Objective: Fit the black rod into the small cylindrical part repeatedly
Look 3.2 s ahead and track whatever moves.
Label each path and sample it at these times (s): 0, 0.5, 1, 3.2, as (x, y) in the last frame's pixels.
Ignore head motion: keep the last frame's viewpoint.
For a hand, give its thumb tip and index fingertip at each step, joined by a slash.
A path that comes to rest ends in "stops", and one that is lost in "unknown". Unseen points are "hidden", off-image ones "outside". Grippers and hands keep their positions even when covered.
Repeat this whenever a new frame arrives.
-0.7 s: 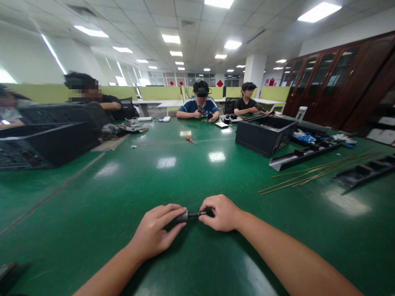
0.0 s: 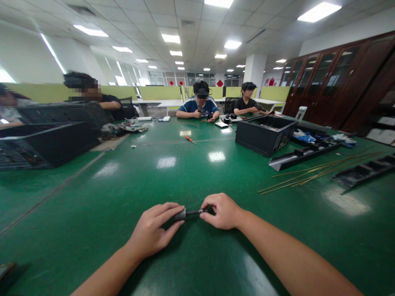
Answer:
black and silver cylindrical part with black rod: (185, 214) (184, 213) (184, 213) (54, 214)
left hand: (180, 221)/(186, 210) (179, 221)/(186, 209) (179, 220)/(186, 209) (94, 195)/(33, 192)

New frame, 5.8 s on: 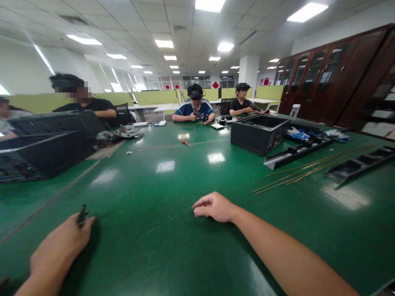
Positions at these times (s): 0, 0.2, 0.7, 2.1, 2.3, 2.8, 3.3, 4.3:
black and silver cylindrical part with black rod: hidden (128, 204) (184, 225) (184, 226) (184, 226) (184, 227) (183, 227) (180, 224)
right hand: (193, 214)/(191, 210) (192, 218)/(190, 201) (191, 237)/(187, 216) (189, 231)/(188, 226) (190, 231)/(188, 225) (190, 231)/(189, 226) (190, 230)/(190, 226) (191, 227)/(192, 224)

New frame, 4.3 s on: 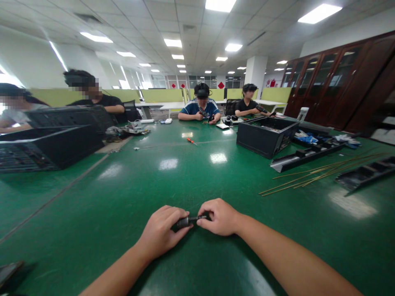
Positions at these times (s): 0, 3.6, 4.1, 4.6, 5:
black and silver cylindrical part with black rod: (188, 220) hidden hidden (102, 200) (187, 214)
right hand: (198, 224)/(198, 221) (194, 216)/(190, 216) (195, 223)/(190, 218) (195, 221)/(190, 211) (200, 224)/(195, 201)

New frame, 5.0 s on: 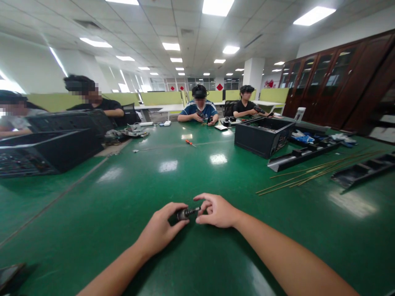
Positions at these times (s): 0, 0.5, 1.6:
black and silver cylindrical part with black rod: (185, 214) (189, 222) (188, 222)
left hand: (186, 220)/(188, 208) (189, 228)/(194, 215) (188, 227)/(193, 217)
right hand: (197, 224)/(193, 201) (196, 228)/(192, 222) (193, 225)/(190, 223)

